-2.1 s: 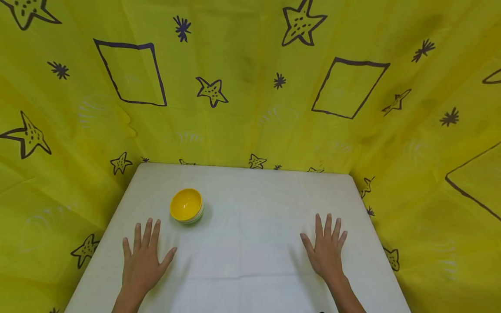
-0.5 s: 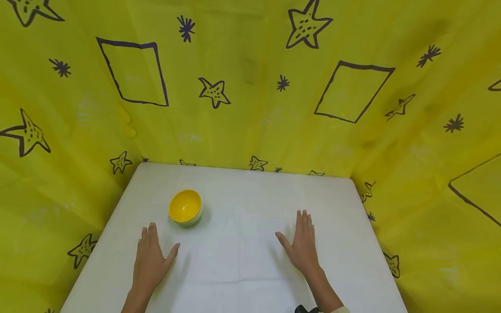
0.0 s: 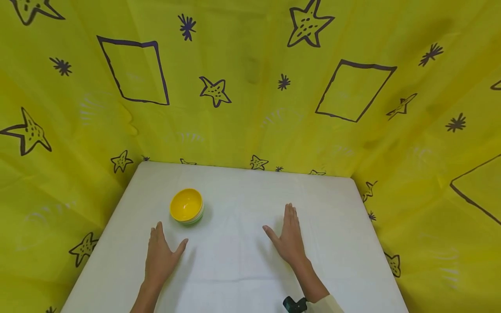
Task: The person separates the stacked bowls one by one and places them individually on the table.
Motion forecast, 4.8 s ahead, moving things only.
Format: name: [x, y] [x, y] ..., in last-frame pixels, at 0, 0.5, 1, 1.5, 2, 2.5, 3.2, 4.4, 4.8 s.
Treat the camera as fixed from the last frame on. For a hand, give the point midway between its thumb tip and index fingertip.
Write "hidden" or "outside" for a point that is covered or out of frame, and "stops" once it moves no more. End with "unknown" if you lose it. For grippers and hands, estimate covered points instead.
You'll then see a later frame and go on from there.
left hand: [176, 233] [179, 231] [181, 228] [183, 225] [184, 222] [187, 220] [187, 217] stops
right hand: [280, 217] [265, 213] [251, 211] [234, 208] [219, 208] [211, 206] [201, 205] [191, 208] [190, 210]

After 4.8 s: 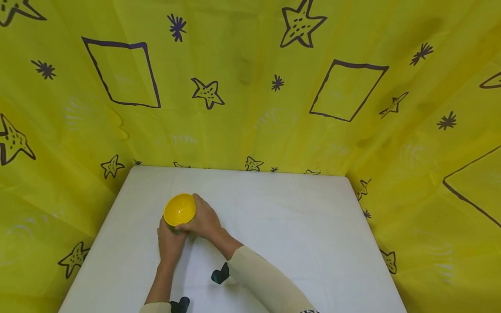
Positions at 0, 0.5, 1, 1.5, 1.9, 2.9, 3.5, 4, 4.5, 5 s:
yellow bowl: [180, 210] [180, 210] [182, 206] [193, 200] [204, 196] [219, 205] [218, 211] stops
right hand: [184, 215] [185, 213] [188, 208] [199, 202] [209, 199] [225, 207] [224, 213] [227, 213] [220, 202] [206, 199]

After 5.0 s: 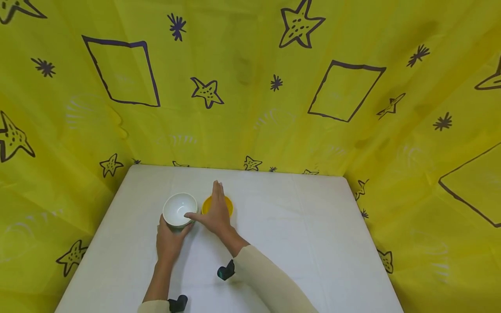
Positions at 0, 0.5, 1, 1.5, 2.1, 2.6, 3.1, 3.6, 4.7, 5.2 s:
white bowl: [180, 210] [180, 210] [179, 210] [178, 210] [178, 210] [179, 206] [186, 201] [201, 199] [239, 199] [246, 205]
right hand: [205, 198] [191, 204] [186, 208] [187, 211] [186, 211] [186, 207] [194, 203] [210, 201] [244, 201] [251, 208]

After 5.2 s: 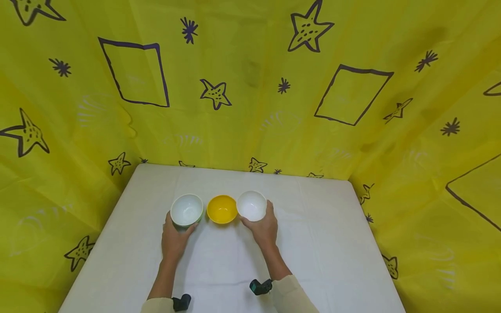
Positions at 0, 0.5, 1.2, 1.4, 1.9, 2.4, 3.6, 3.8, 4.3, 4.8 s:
right hand: [256, 209] [260, 215] [261, 215] [262, 212] [245, 203] [218, 202] [193, 211] stops

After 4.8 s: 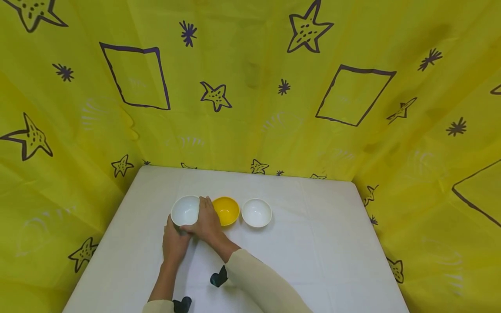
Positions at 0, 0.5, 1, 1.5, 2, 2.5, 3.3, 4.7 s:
white bowl: [186, 211] [186, 209] [201, 201] [217, 197] [236, 194] [258, 196] [284, 205] [289, 215]
right hand: [193, 212] [193, 210] [207, 203] [223, 199] [242, 196] [263, 198] [289, 207] [296, 219]

